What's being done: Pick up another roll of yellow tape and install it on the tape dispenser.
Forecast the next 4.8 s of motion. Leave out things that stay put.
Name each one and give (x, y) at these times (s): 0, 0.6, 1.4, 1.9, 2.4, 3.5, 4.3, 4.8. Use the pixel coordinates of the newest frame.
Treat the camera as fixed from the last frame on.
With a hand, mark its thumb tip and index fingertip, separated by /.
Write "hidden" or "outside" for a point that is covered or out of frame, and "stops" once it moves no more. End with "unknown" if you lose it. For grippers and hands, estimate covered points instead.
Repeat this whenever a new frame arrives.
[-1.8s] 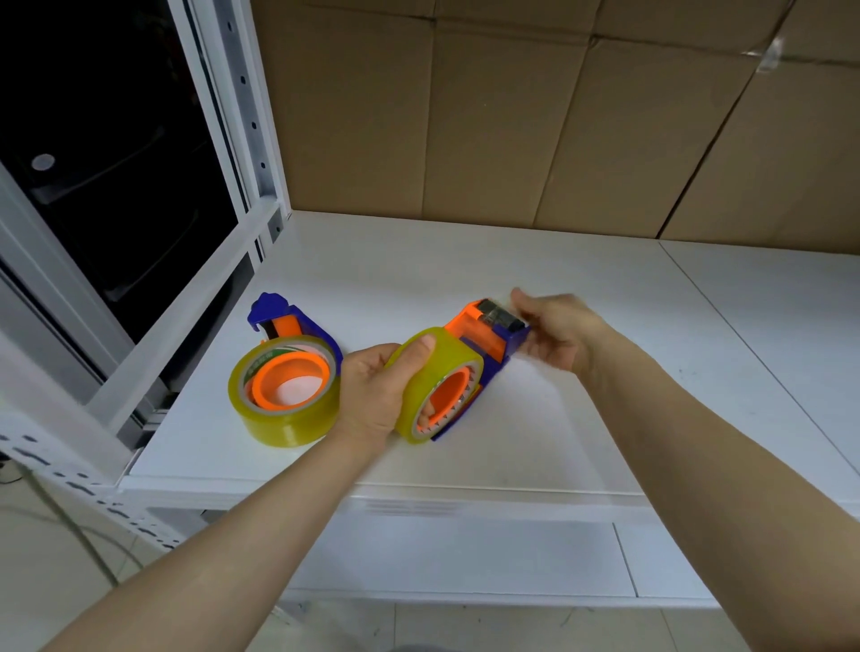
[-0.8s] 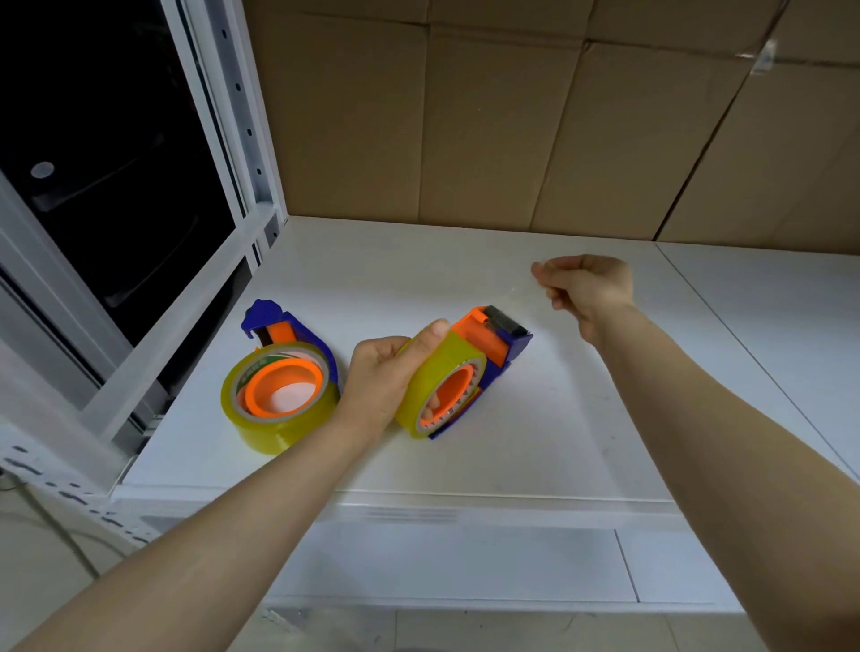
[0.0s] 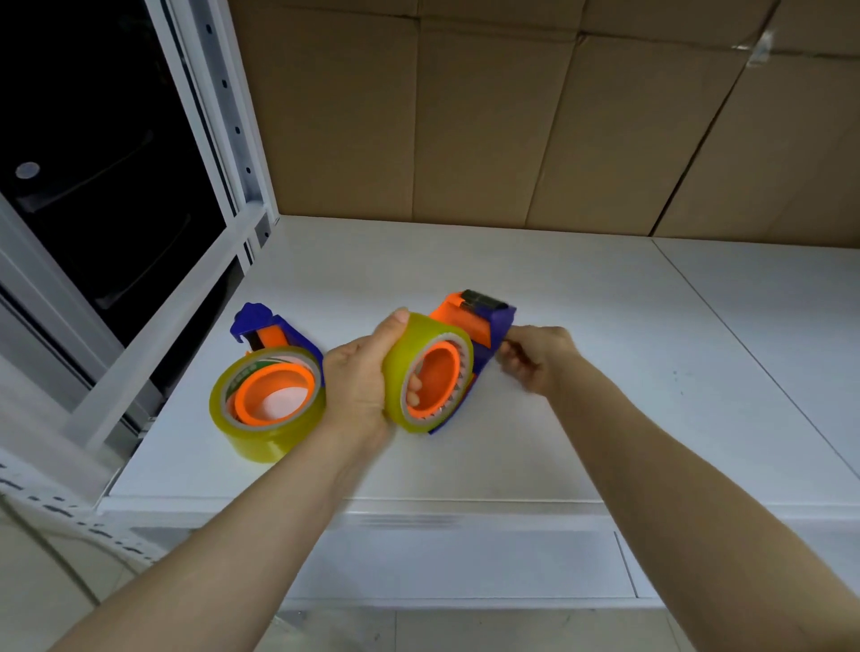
blue and orange dispenser with yellow tape: (441, 364) (477, 303) (522, 288) (570, 317) (552, 331) (496, 339) (476, 332) (456, 335)
small strip of clear tape: hidden hidden (617, 508) (569, 526) (584, 512) (575, 501) stops
left hand: (407, 308)/(410, 347) (430, 263)/(448, 280) (478, 219)/(483, 264) (540, 238)/(546, 274) (516, 265)/(522, 308) (498, 298)/(456, 350) (466, 300)/(461, 330) (433, 284)/(422, 324)
right hand: (496, 337)/(508, 338) (531, 289)/(547, 294) (606, 486)/(617, 463) (564, 521)/(567, 467) (580, 518)/(579, 492) (567, 251)/(569, 257) (556, 232)/(560, 240) (525, 276)/(519, 286)

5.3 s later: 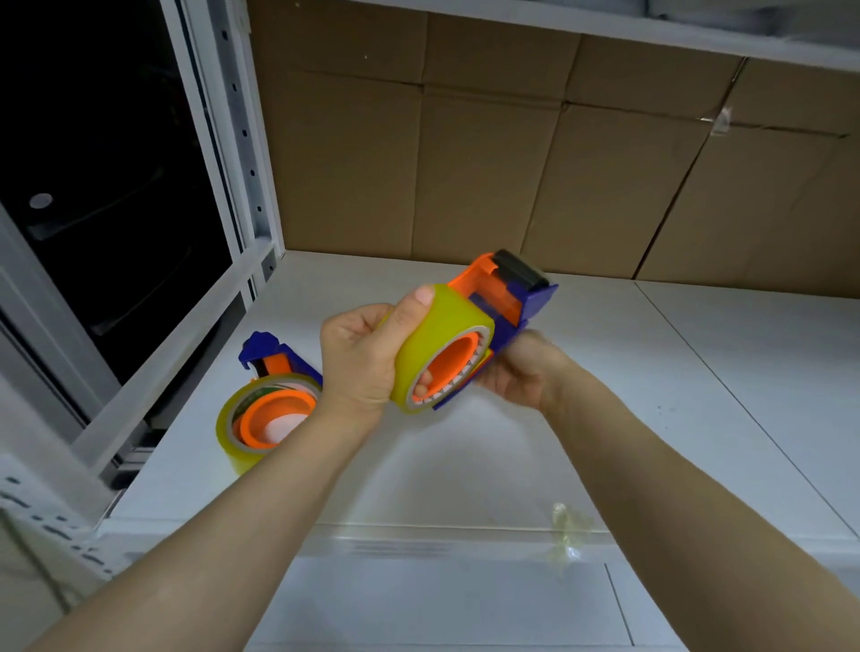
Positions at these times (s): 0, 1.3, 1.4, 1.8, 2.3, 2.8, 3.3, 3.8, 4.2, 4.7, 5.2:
blue and orange dispenser with yellow tape: (460, 336) (402, 313) (400, 300) (376, 331) (345, 332) (346, 333) (401, 339) (827, 431) outside outside outside
blue and orange dispenser with yellow tape: (270, 411) (270, 411) (270, 411) (265, 419) (271, 389) (267, 402) (283, 386) (756, 455) outside outside outside
left hand: (426, 291)/(424, 343) (345, 261)/(385, 297) (310, 250)/(368, 291) (302, 433)/(267, 330) (309, 442)/(275, 337) (295, 381)/(315, 310) (314, 351)/(328, 348) (727, 401)/(742, 391) outside outside outside
right hand: (473, 330)/(452, 331) (403, 324)/(415, 302) (410, 312)/(414, 292) (386, 312)/(382, 296) (347, 308)/(336, 293) (349, 316)/(368, 280) (434, 332)/(434, 322) outside/(852, 419) outside outside outside

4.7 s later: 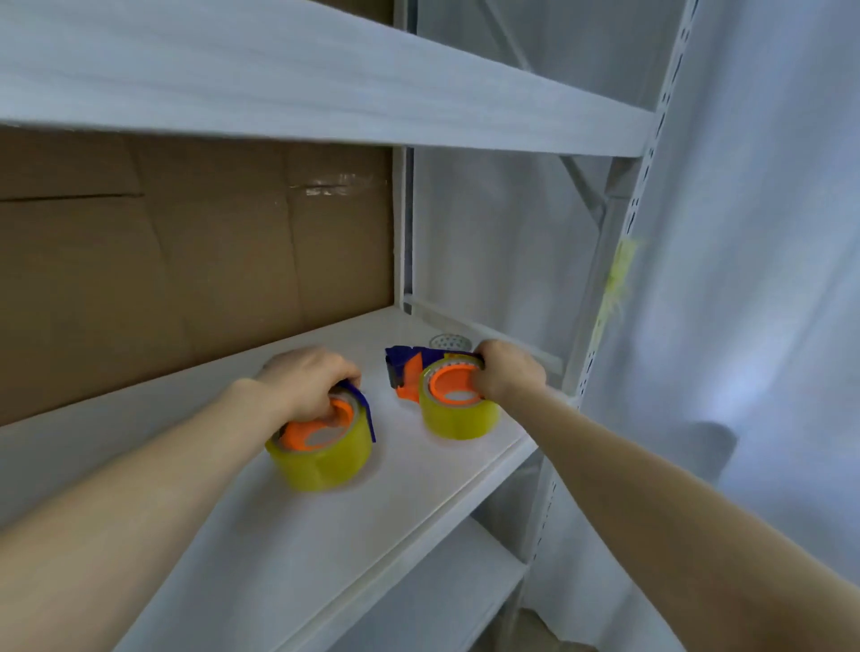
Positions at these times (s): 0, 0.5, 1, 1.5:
blue and orange dispenser with yellow tape: (451, 391) (394, 359) (394, 364) (419, 351)
blue and orange dispenser with yellow tape: (322, 438) (346, 390) (422, 402) (471, 405)
left hand: (337, 409)/(353, 390) (343, 367)/(354, 354) (404, 386)/(399, 371) (443, 386)/(441, 381)
right hand: (481, 372)/(475, 364) (407, 335)/(401, 333) (396, 332)/(390, 322) (468, 320)/(449, 309)

